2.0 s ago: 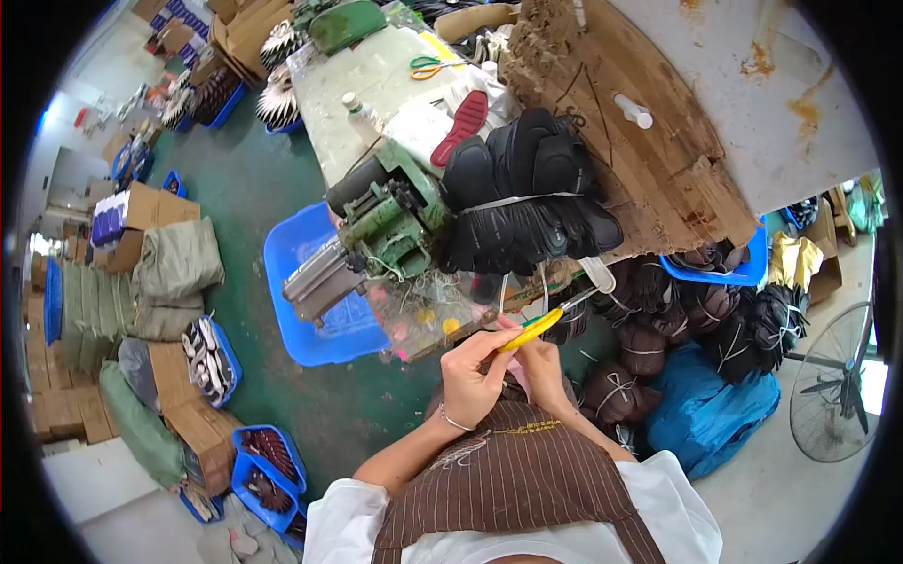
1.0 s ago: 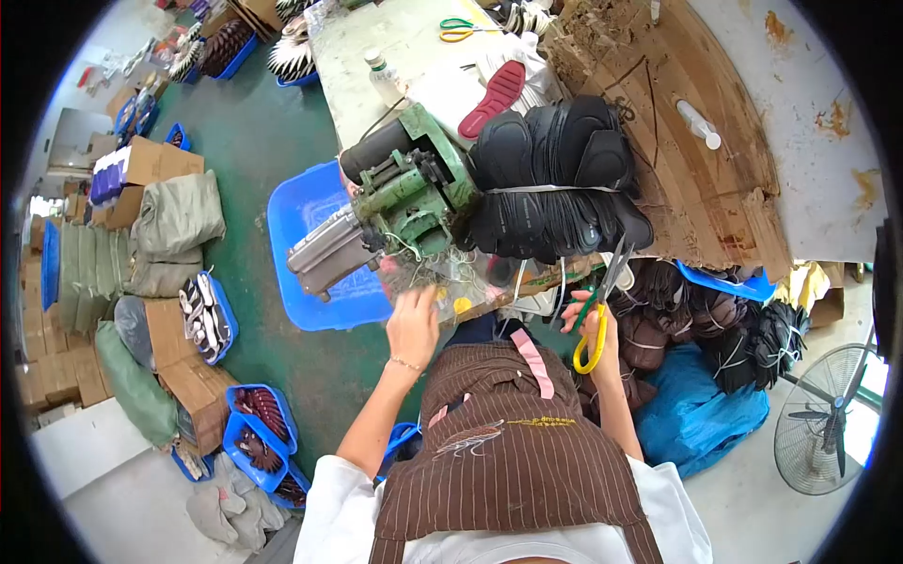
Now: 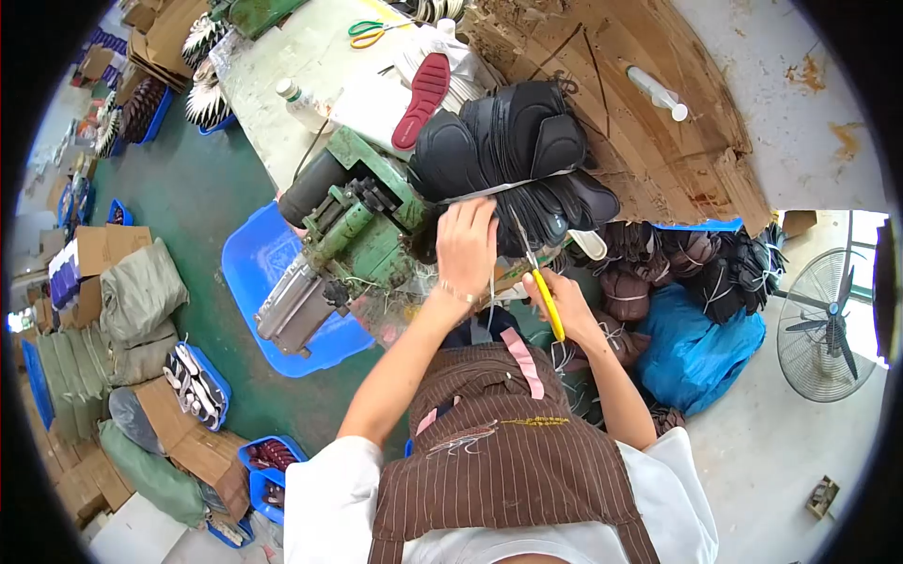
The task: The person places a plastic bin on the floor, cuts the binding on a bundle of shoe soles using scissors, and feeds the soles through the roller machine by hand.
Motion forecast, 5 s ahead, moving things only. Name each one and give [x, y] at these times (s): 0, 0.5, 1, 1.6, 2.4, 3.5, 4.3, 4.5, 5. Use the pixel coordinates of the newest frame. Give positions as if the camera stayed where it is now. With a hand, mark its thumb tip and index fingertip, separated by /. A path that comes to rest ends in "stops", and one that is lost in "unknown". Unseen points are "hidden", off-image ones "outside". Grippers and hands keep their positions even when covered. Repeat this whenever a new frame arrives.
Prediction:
large scissors with yellow and green handles: [536, 271] [534, 251] [525, 233] [527, 242] [425, 81] [453, 93] hidden hidden hidden
stack of black insoles: [450, 176] [450, 176] [450, 176] [450, 176] [450, 176] [454, 163] [449, 180] [428, 215] [377, 376]
left hand: [495, 227]/[491, 210] [495, 202]/[487, 190] [495, 200]/[484, 190] [492, 200]/[481, 192] [487, 232]/[467, 213] [465, 168]/[430, 184] [470, 180]/[445, 190] [468, 242]/[439, 229] [419, 426]/[388, 406]
right hand: [525, 279]/[537, 292] [528, 256]/[538, 282] [519, 237]/[531, 266] [518, 248]/[537, 269] [423, 85]/[435, 76] [472, 199]/[488, 175] [515, 173]/[497, 174] [483, 247]/[477, 208] [409, 420]/[404, 389]

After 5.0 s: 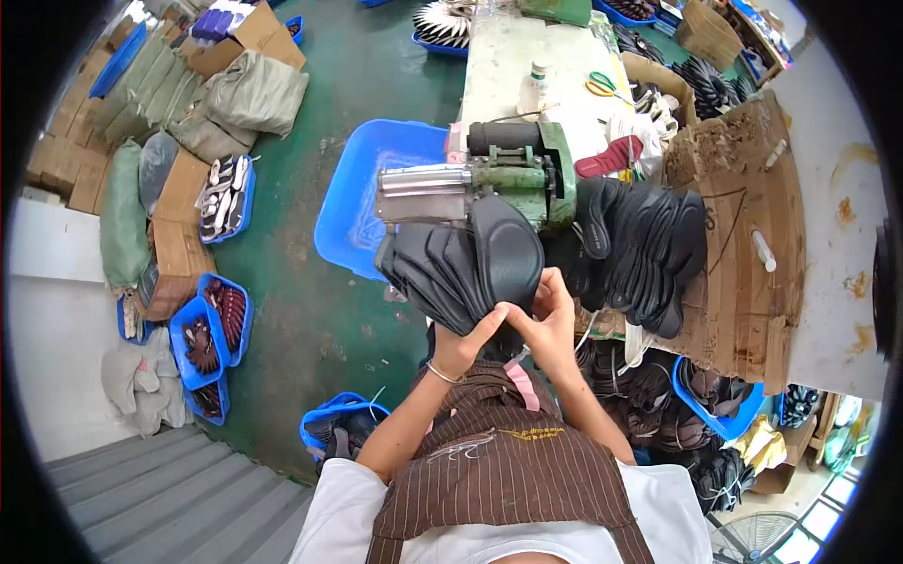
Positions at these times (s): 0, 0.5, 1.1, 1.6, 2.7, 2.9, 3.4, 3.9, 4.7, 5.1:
stack of black insoles: [468, 275] [324, 265] [326, 269] [334, 260] [346, 246] [343, 236] [350, 230] [351, 247] stops
black insole: hidden [387, 238] [407, 221] [409, 157] hidden hidden hidden hidden hidden hidden
black insole: hidden hidden hidden hidden [343, 225] [370, 226] [405, 156] hidden hidden hidden
left hand: [500, 318]/[487, 286] [317, 259]/[344, 247] [319, 261]/[331, 254] [334, 260]/[342, 250] [344, 238]/[364, 236] [356, 241]/[359, 235] [364, 238]/[362, 242] [350, 233]/[360, 234] stops
right hand: [501, 304]/[519, 279] [395, 266]/[402, 248] [411, 235]/[414, 229] [413, 248]/[417, 244] [377, 226]/[380, 227] [384, 250]/[393, 243] [362, 257]/[369, 247] [415, 228]/[413, 234] [429, 246]/[430, 255] [419, 244]/[425, 257]

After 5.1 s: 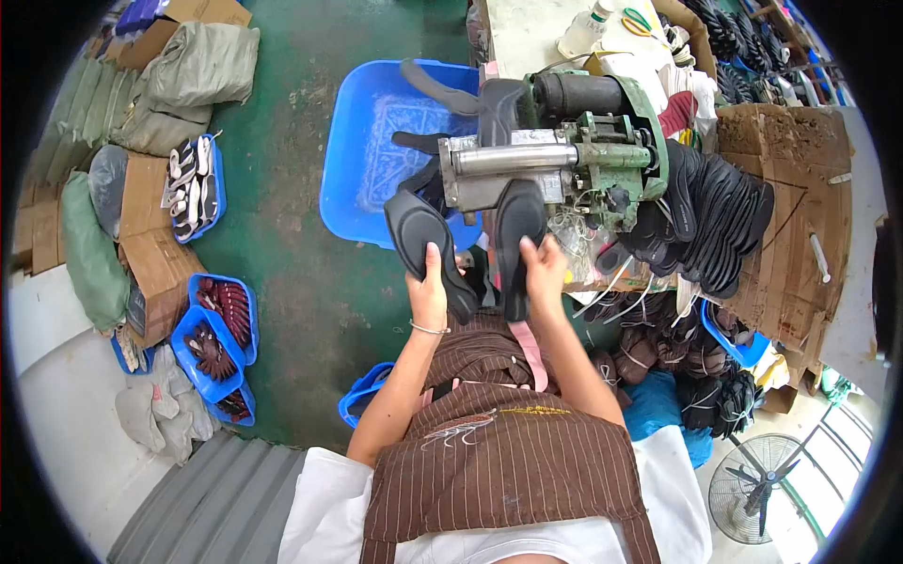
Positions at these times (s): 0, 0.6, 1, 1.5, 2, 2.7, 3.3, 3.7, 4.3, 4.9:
stack of black insoles: [429, 251] [498, 215] hidden hidden hidden hidden hidden hidden hidden hidden
stack of black insoles: hidden [732, 229] [732, 229] [739, 223] [750, 224] [550, 230] [495, 264] [487, 253] [453, 263] [422, 286]
left hand: [435, 245]/[444, 240] [453, 258]/[447, 242] [468, 253]/[459, 241] [531, 268]/[523, 255] [601, 288]/[587, 258] [613, 349]/[630, 282] [525, 347]/[529, 290] [524, 329]/[521, 293] [495, 319]/[485, 285] [432, 303]/[435, 254]
right hand: [517, 240]/[526, 255] [511, 240]/[513, 245] [722, 248]/[764, 258] [730, 234]/[774, 235] [763, 246]/[804, 254] [644, 345]/[686, 308] [570, 346]/[600, 329] [543, 311]/[558, 265] [517, 309]/[524, 266] [527, 292]/[534, 271]

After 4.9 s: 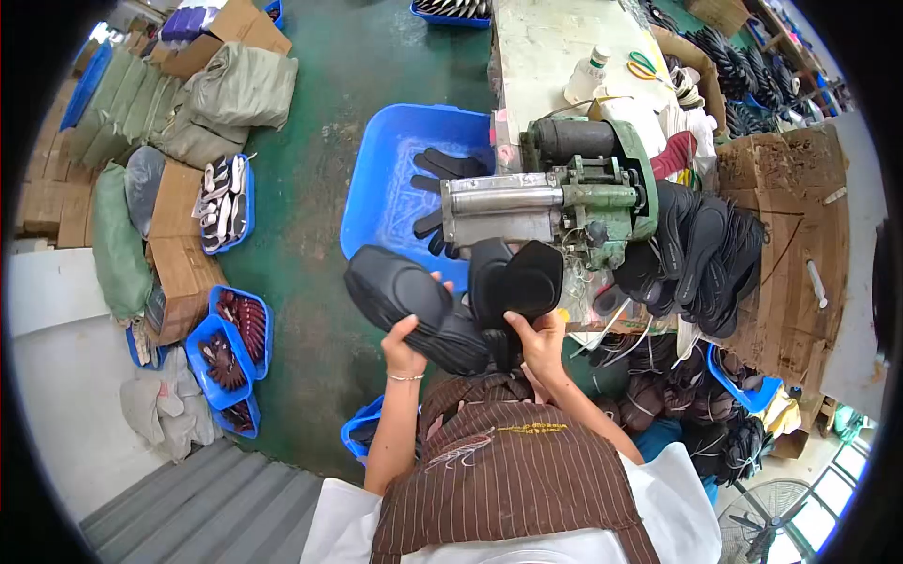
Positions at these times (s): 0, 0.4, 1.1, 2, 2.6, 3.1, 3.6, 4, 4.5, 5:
stack of black insoles: [416, 310] [419, 313] [436, 285] [442, 294] [431, 284] [431, 294] [441, 280] [441, 298] stops
black insole: [488, 282] [493, 175] hidden hidden hidden hidden hidden hidden hidden hidden
black insole: [531, 286] [510, 252] [491, 160] hidden hidden hidden hidden hidden hidden hidden
left hand: [415, 320]/[424, 279] [397, 318]/[414, 277] [453, 301]/[445, 286] [449, 305]/[446, 283] [466, 297]/[457, 287] [442, 290]/[447, 278] [457, 290]/[453, 281] [443, 283]/[437, 271] [452, 281]/[454, 278] [445, 282]/[445, 277]
right hand: [504, 318]/[511, 299] [501, 278]/[505, 265] [476, 304]/[482, 281] [495, 253]/[492, 264] [465, 302]/[466, 282] [502, 254]/[500, 257] [472, 295]/[475, 289] [500, 259]/[501, 265] [483, 275]/[480, 275] [495, 271]/[497, 272]

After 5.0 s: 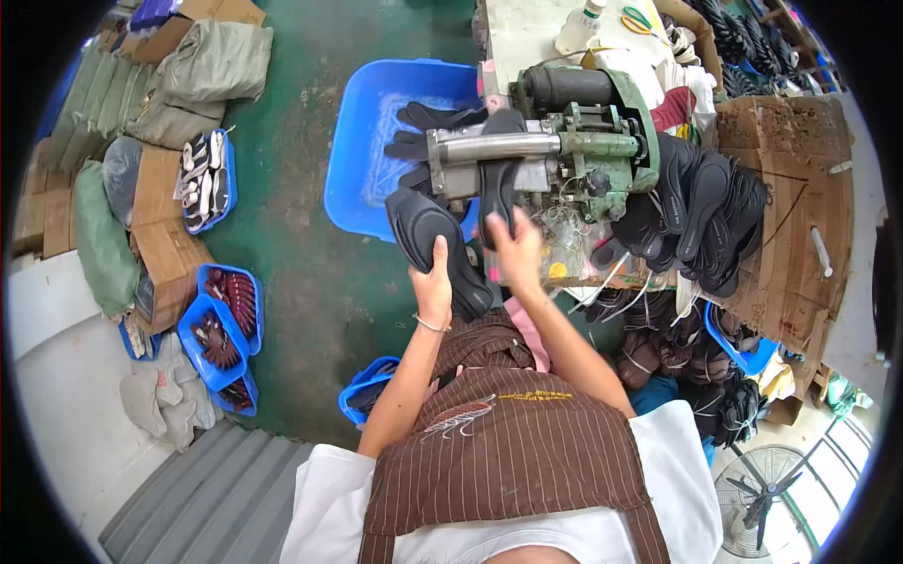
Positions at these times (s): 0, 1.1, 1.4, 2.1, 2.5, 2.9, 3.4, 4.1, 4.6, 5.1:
stack of black insoles: hidden hidden hidden [741, 214] [733, 206] [735, 209] [749, 210] [810, 233] [603, 213] [426, 220]
left hand: [437, 237]/[436, 232] [454, 238]/[450, 226] [462, 239]/[461, 233] [485, 249]/[485, 243] [495, 256]/[493, 248] [510, 261]/[506, 250] [520, 257]/[516, 242] [674, 260]/[670, 205] [561, 299]/[601, 208] [447, 284]/[452, 226]
right hand: [490, 223]/[492, 225] [556, 259]/[553, 264] [705, 266]/[702, 266] [724, 219]/[758, 235] [716, 214]/[754, 221] [708, 219]/[755, 216] [736, 227]/[773, 229] [804, 264]/[830, 240] [633, 312]/[692, 195] [473, 304]/[498, 251]

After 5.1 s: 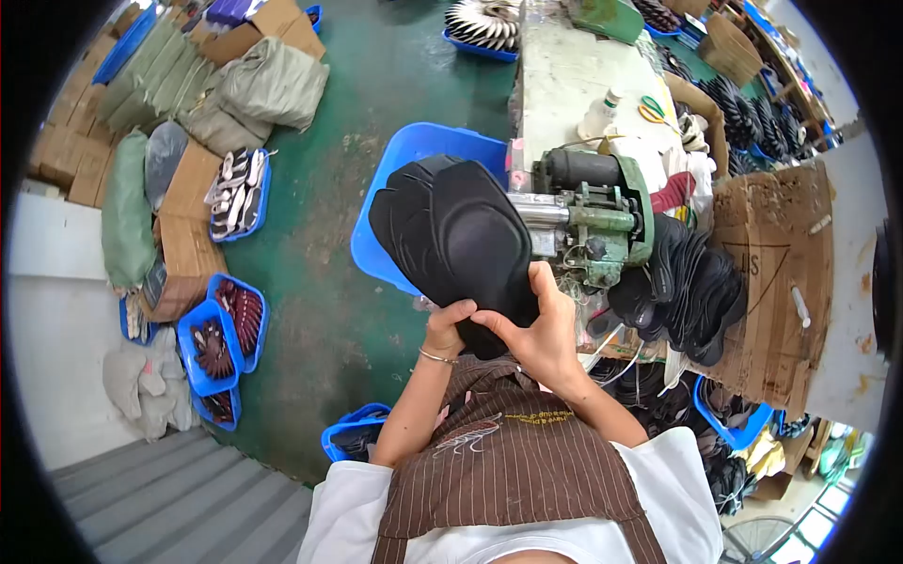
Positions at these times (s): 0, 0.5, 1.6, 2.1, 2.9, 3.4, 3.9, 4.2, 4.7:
stack of black insoles: [459, 251] [407, 276] [427, 264] [427, 290] [383, 287] [426, 283] [431, 275] [424, 288] [441, 282]
black insole: hidden [574, 260] [493, 151] hidden hidden hidden hidden hidden hidden
black insole: hidden hidden hidden [455, 289] [518, 251] [492, 195] [492, 195] hidden hidden
black insole: hidden hidden hidden hidden hidden hidden hidden [498, 278] [513, 178]
left hand: [466, 305]/[475, 265] [394, 309]/[434, 257] [462, 317]/[459, 291] [427, 317]/[447, 294] [371, 304]/[395, 265] [427, 308]/[442, 286] [429, 303]/[452, 289] [430, 316]/[457, 289] [460, 318]/[460, 291]
right hand: [486, 315]/[511, 277] [534, 296]/[540, 277] [444, 312]/[469, 272] [463, 309]/[472, 284] [514, 267]/[517, 257] [482, 261]/[485, 257] [459, 307]/[470, 294] [497, 301]/[493, 290] [457, 302]/[476, 277]

